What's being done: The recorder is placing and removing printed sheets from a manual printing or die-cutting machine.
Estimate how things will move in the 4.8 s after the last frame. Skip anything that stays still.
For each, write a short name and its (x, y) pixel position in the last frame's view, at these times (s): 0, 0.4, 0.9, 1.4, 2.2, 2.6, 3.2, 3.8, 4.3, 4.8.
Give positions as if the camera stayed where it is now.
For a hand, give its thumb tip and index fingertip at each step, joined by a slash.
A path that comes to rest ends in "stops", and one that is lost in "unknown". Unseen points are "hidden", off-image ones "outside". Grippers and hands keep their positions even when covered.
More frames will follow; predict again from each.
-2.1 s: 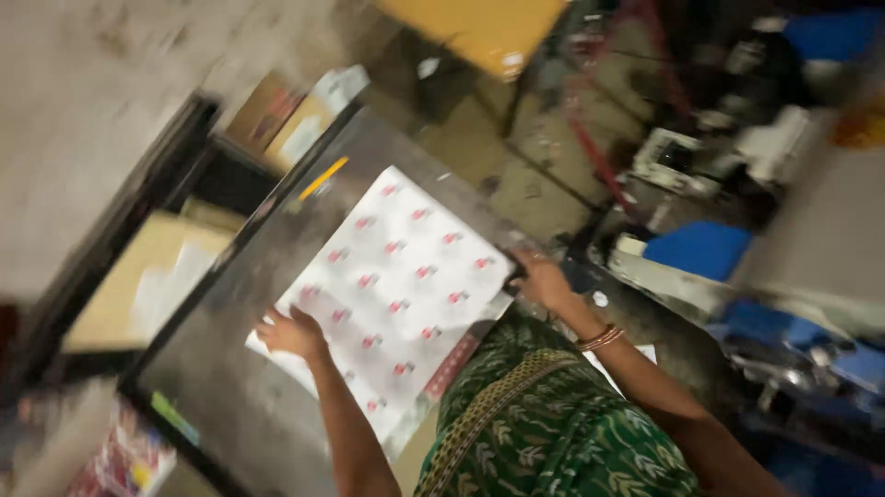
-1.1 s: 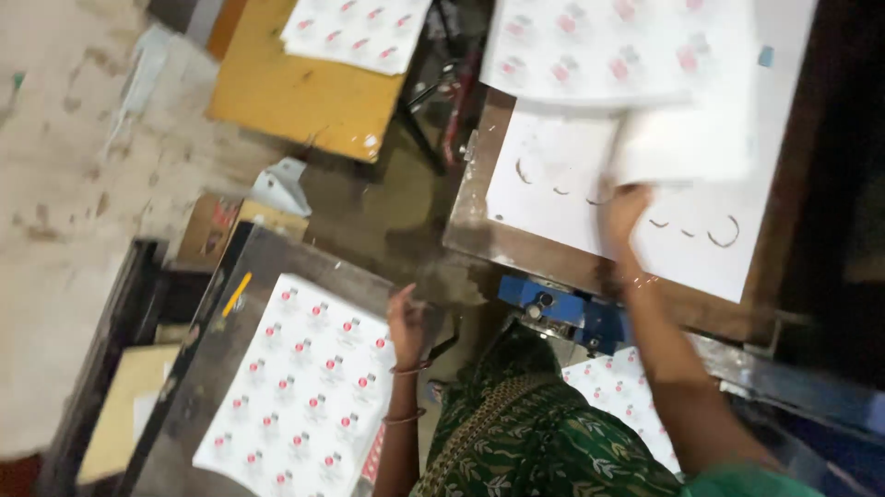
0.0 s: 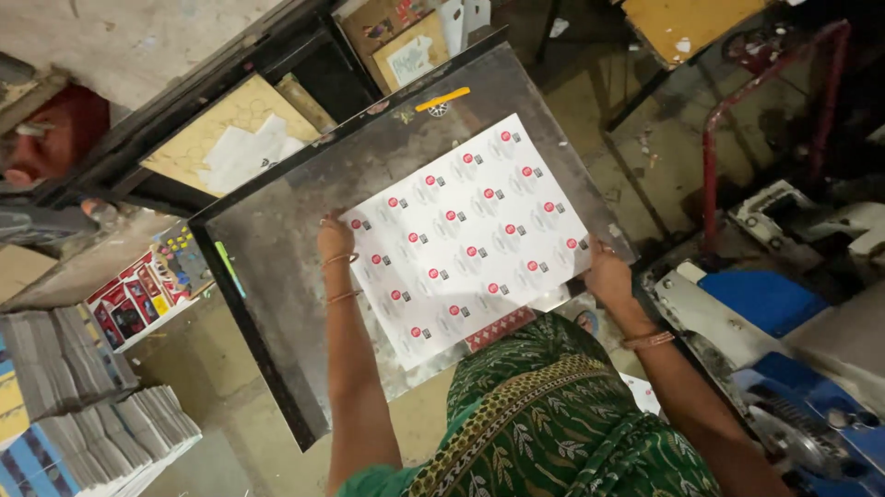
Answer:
white sheet with red printed logos: (463, 237) (476, 224) (476, 224) (476, 224) hidden hidden hidden hidden hidden hidden
white sheet with red printed logos: outside outside outside outside (455, 219) (449, 227) (451, 218) (436, 217) (453, 219) (468, 222)
left hand: (342, 222)/(340, 208) (380, 207)/(365, 195) (567, 207)/(565, 184) (594, 238)/(608, 214) (344, 239)/(330, 237) (342, 209)/(334, 200) (346, 203)/(324, 190) (347, 198)/(324, 186) (351, 195)/(345, 192) (361, 194)/(345, 176)
right hand: (584, 275)/(593, 232) (589, 282)/(604, 249) outside (865, 246)/(869, 245) (539, 276)/(537, 235) (562, 263)/(574, 217) (417, 305)/(404, 263) (541, 206)/(574, 180) (568, 255)/(587, 215) (585, 254)/(605, 230)

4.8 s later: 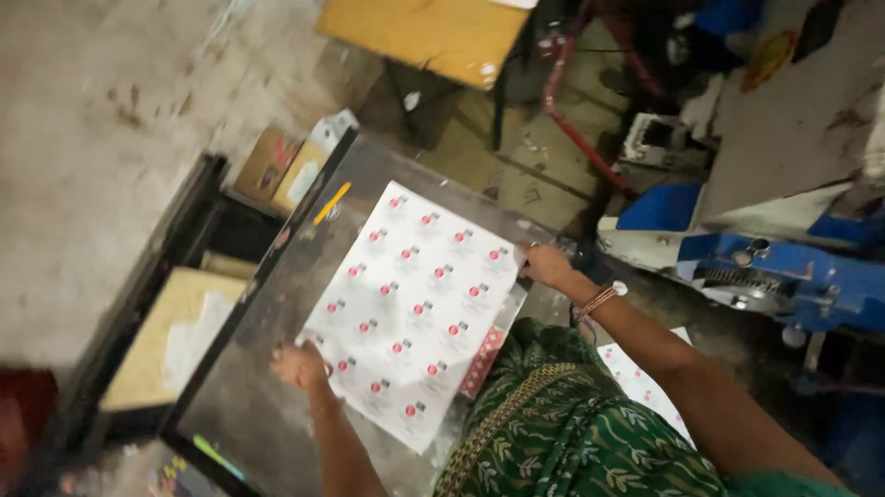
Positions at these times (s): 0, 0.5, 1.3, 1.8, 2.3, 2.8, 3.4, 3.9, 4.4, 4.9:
white sheet with red printed logos: hidden hidden hidden (729, 63) hidden hidden hidden outside (426, 257) (359, 326)
left hand: (308, 340)/(286, 333) (379, 327)/(363, 323) (370, 327)/(349, 328) (371, 325)/(351, 327) (374, 326)/(355, 324) (397, 283)/(387, 277) (469, 239)/(464, 233) (508, 246)/(499, 234) (338, 346)/(326, 349) (289, 374)/(257, 378)
right hand: (521, 278)/(524, 250) (567, 330)/(564, 313) (559, 311)/(555, 310) (522, 294)/(519, 292) (536, 281)/(526, 276) (789, 496)/(733, 491) outside (727, 144)/(739, 144) (472, 305)/(460, 289) (499, 294)/(479, 249)

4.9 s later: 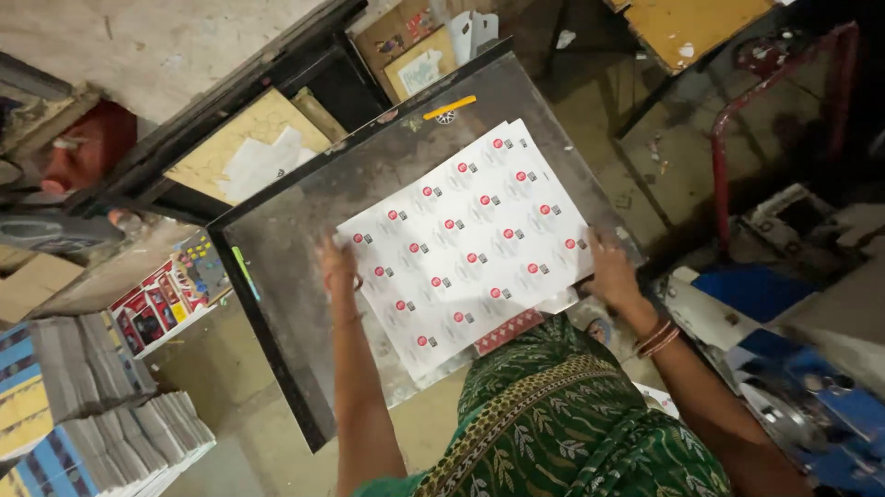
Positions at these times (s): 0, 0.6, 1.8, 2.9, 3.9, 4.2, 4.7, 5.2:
white sheet with red printed logos: (467, 248) (534, 216) (534, 216) hidden hidden hidden hidden hidden
white sheet with red printed logos: hidden hidden (732, 179) (477, 235) (450, 226) (450, 226) hidden hidden
white sheet with red printed logos: hidden hidden outside hidden outside (791, 212) (447, 239) (473, 237)
left hand: (346, 241)/(319, 228) (441, 207)/(427, 191) (534, 207)/(530, 210) (364, 208)/(350, 203) (565, 227)/(565, 206) (616, 244)/(605, 212) (360, 271)/(347, 272) (356, 220)/(355, 213)
right hand: (580, 284)/(588, 231) (606, 285)/(618, 257) (575, 264)/(565, 247) (587, 271)/(604, 236) outside (635, 250)/(639, 237) (543, 296)/(534, 262) (602, 268)/(607, 231)

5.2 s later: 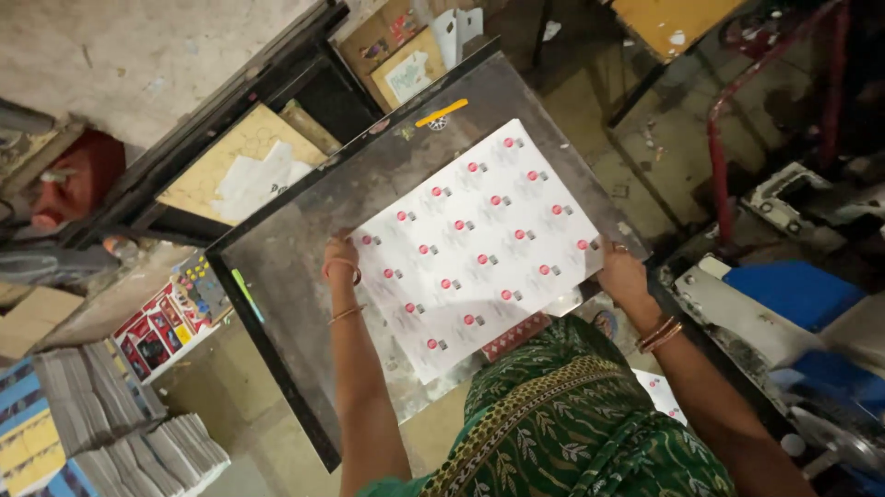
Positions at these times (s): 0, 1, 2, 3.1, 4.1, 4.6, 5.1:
white sheet with red printed logos: (470, 246) (487, 233) hidden hidden hidden hidden hidden
white sheet with red printed logos: hidden outside (477, 254) (750, 316) (750, 316) hidden hidden
white sheet with red printed logos: hidden outside hidden hidden (554, 197) (469, 262) (480, 257)
left hand: (352, 234)/(350, 226) (577, 221)/(575, 202) (366, 276)/(354, 274) (541, 238)/(539, 220) (467, 230)/(456, 234) (366, 285)/(348, 288) (373, 248)/(356, 240)
right hand: (601, 270)/(604, 233) outside (552, 295)/(545, 263) (693, 288)/(704, 272) (583, 288)/(575, 265) (591, 311)/(589, 267) (608, 292)/(621, 255)

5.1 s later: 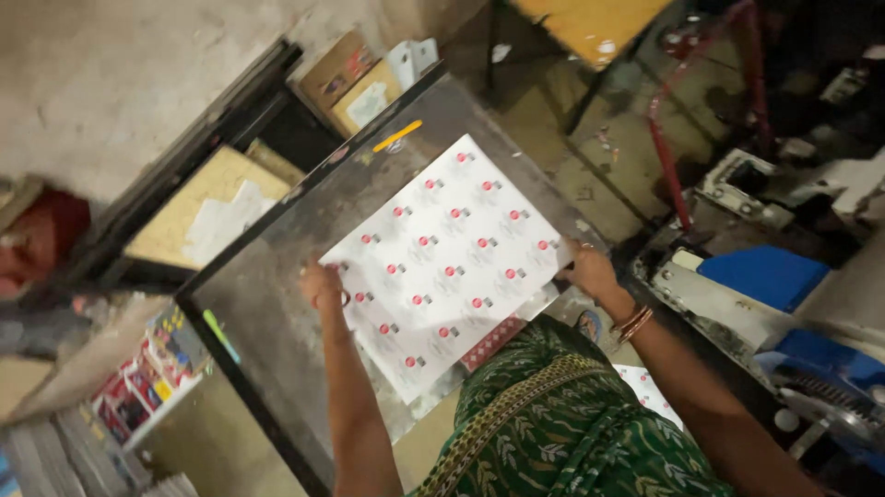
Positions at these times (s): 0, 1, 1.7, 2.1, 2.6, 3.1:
white sheet with red printed logos: (445, 262) (343, 268) (343, 268) hidden hidden hidden
white sheet with red printed logos: hidden outside (449, 223) (419, 245) (428, 238) (373, 244)
left hand: (334, 266)/(317, 260) (528, 225)/(520, 205) (371, 272)/(362, 273) (316, 271)/(291, 267) (321, 241)/(318, 232) (522, 222)/(493, 184)
right hand: (561, 275)/(567, 237) outside (538, 265)/(528, 242) (542, 266)/(532, 212) (554, 256)/(561, 222) (542, 209)/(505, 176)

